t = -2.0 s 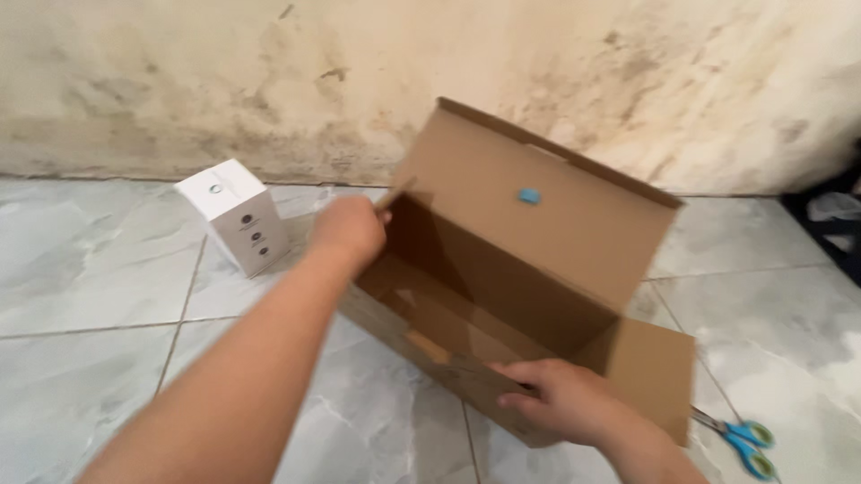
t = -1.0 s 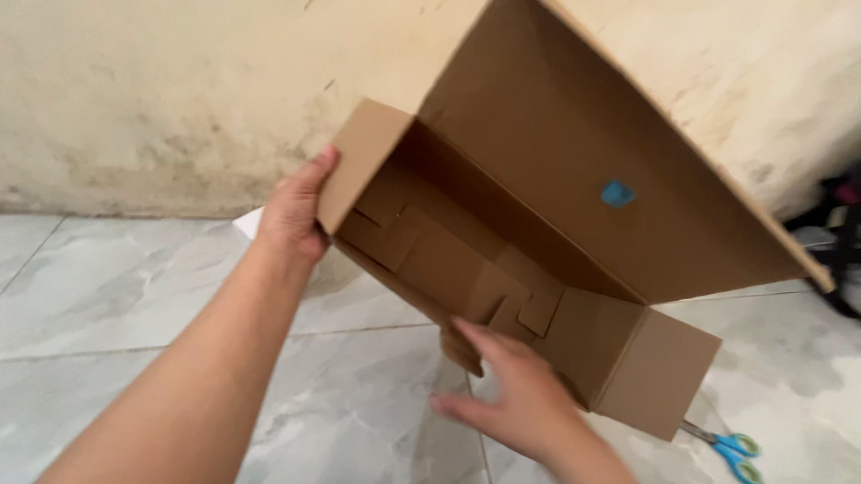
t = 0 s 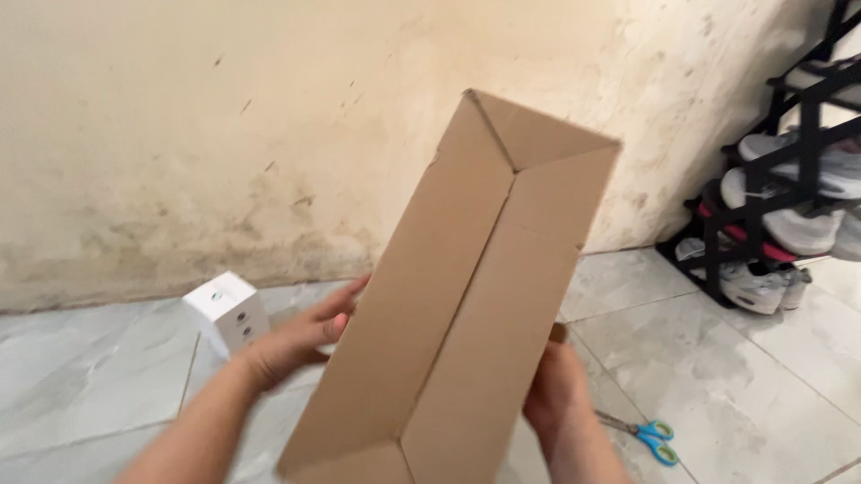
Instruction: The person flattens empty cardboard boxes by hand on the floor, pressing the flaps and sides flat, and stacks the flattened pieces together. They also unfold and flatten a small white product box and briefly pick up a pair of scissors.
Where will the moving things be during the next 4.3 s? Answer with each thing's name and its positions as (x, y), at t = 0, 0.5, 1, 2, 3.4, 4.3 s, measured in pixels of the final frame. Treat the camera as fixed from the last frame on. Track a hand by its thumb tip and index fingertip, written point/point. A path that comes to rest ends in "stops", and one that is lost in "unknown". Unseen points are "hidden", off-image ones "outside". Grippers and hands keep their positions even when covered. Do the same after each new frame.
brown cardboard box: (455, 296) (385, 317) (378, 285) (419, 280) (426, 380) (419, 380)
left hand: (345, 317)/(371, 275) (299, 312)/(350, 312) (335, 335)/(360, 304) (407, 341)/(324, 267) (399, 352)/(375, 350) (389, 388)/(410, 334)
right hand: (534, 331)/(511, 324) (476, 305)/(499, 300) (424, 296)/(449, 223) (383, 365)/(418, 238) (418, 376)/(489, 366) (407, 378)/(481, 368)

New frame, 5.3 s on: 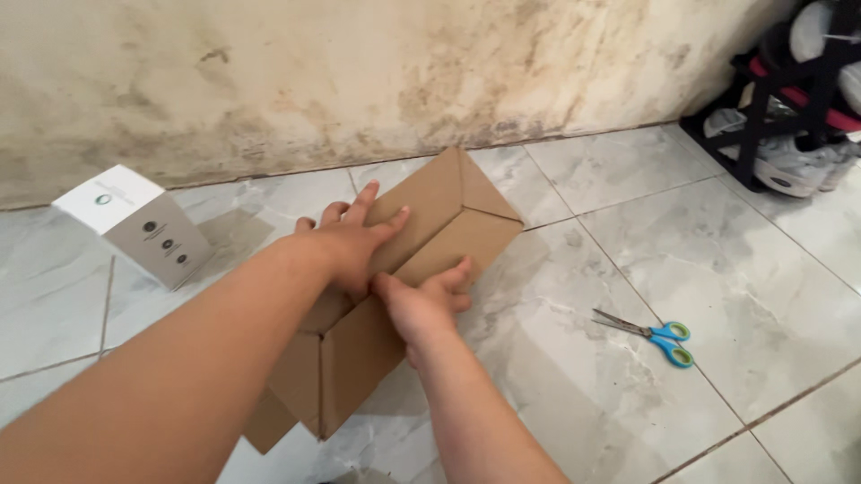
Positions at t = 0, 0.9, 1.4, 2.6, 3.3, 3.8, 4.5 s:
brown cardboard box: (383, 282) (398, 281) (461, 268) (397, 294) (414, 291) hidden hidden
left hand: (353, 301)/(405, 215) (347, 277)/(417, 256) (379, 240)/(378, 203) (389, 247)/(359, 214) (394, 306)/(388, 243) unknown
right hand: (370, 279)/(474, 262) (450, 343)/(417, 268) (407, 309)/(434, 260) (403, 318)/(410, 295) (406, 291)/(436, 277) unknown

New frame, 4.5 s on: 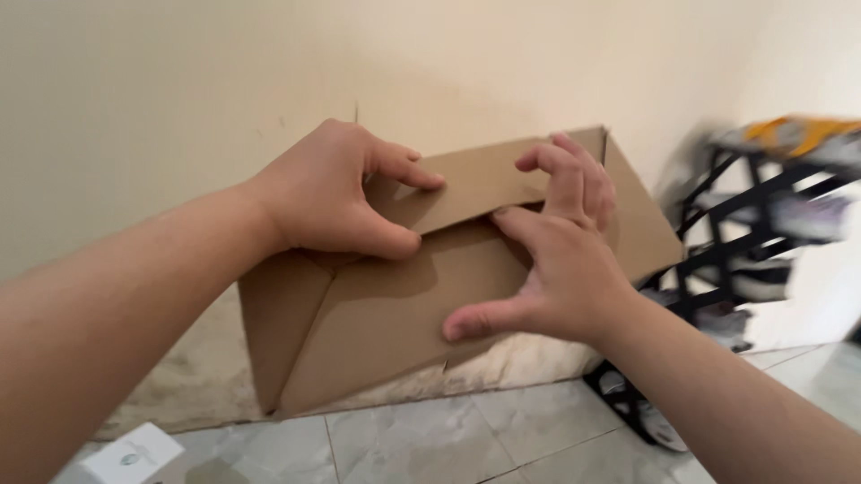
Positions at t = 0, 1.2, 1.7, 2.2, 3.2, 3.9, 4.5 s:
brown cardboard box: (451, 255) (462, 355) outside hidden outside outside outside
left hand: (397, 246)/(426, 184) (461, 419)/(363, 332) outside/(197, 438) unknown
right hand: (448, 336)/(495, 235) (533, 378)/(562, 244) outside/(790, 22) unknown

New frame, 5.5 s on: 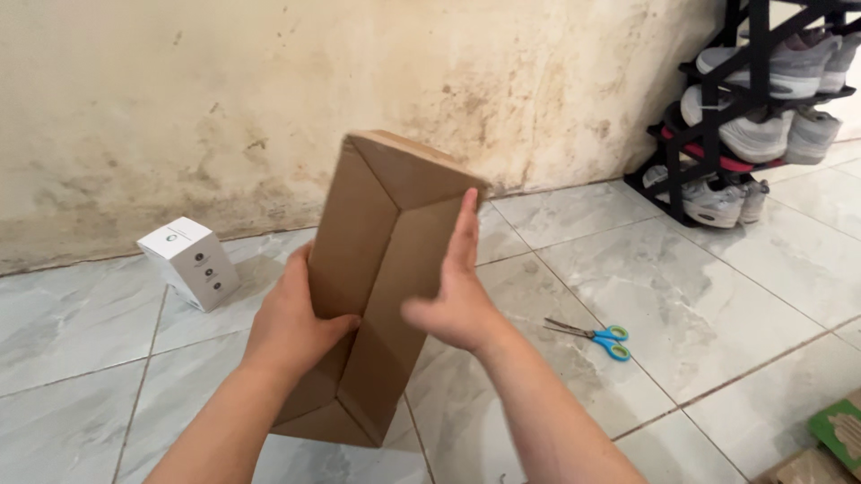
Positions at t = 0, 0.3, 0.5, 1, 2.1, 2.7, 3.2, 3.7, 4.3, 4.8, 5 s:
brown cardboard box: (377, 282) (394, 281) (396, 276) (403, 282) (396, 251) (365, 302) (401, 241) (372, 181) (327, 207) (365, 228) (366, 233)
left hand: (356, 321)/(312, 242) (391, 337)/(310, 233) (383, 269)/(340, 190) (401, 237)/(413, 152) (343, 199)/(362, 203) (325, 203)/(347, 216) (336, 275)/(346, 228) (252, 221)/(253, 137) (217, 219)/(205, 175) (266, 237)/(266, 192) (279, 243)/(282, 200)
right hand: (394, 290)/(482, 183) (387, 289)/(492, 182) (397, 279)/(487, 182) (412, 257)/(505, 188) (479, 223)/(427, 210) (414, 248)/(406, 250) (364, 251)/(445, 233) (495, 267)/(479, 218) (475, 262)/(504, 216) (409, 251)/(514, 236) (408, 259)/(480, 246)

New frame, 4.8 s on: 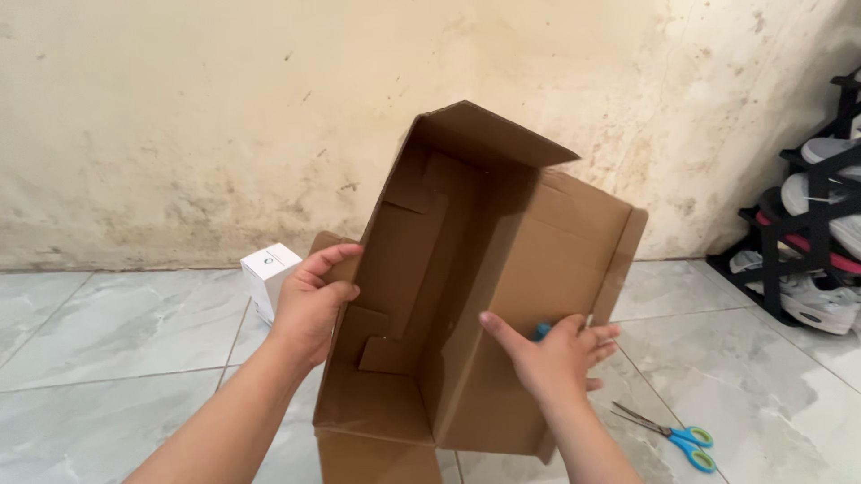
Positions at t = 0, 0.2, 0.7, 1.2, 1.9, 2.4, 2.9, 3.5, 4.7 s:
brown cardboard box: (444, 293) (445, 298) (421, 312) (421, 298) (446, 294) (454, 312) (446, 254) (406, 283) (451, 307)
left hand: (356, 292)/(362, 251) (367, 299)/(374, 259) (395, 232)/(368, 248) (344, 241)/(348, 212) (382, 245)/(392, 210) (395, 271)/(415, 255) (359, 239)/(389, 249) (346, 277)/(389, 272) (435, 334)/(378, 268)
right hand: (483, 321)/(590, 319) (481, 329)/(553, 324) (477, 324)/(517, 283) (490, 319)/(486, 309) (499, 331)/(526, 303) (563, 304)/(567, 300) (485, 320)/(511, 319) (564, 302)/(565, 285) (445, 349)/(515, 304)

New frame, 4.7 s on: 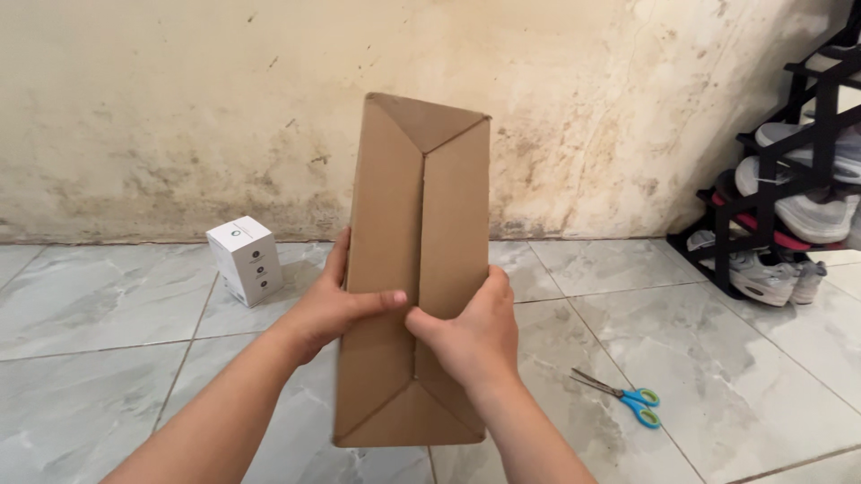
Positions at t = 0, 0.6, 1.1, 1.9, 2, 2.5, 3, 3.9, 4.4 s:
brown cardboard box: (418, 272) (427, 280) (437, 356) (422, 310) (418, 312) (419, 295) (437, 317) (418, 268) (405, 287)
left hand: (402, 298)/(346, 235) (392, 315)/(368, 219) (422, 333)/(365, 294) (435, 285)/(363, 205) (413, 296)/(355, 209) (437, 291)/(354, 203) (369, 264)/(376, 227) (304, 228)/(329, 183) (307, 245)/(317, 194)
right hand: (412, 312)/(481, 269) (433, 323)/(497, 291) (459, 348)/(494, 316) (429, 317)/(483, 266) (420, 326)/(479, 258) (451, 326)/(479, 251) (469, 322)/(494, 254) (504, 292)/(495, 262) (470, 299)/(492, 238)

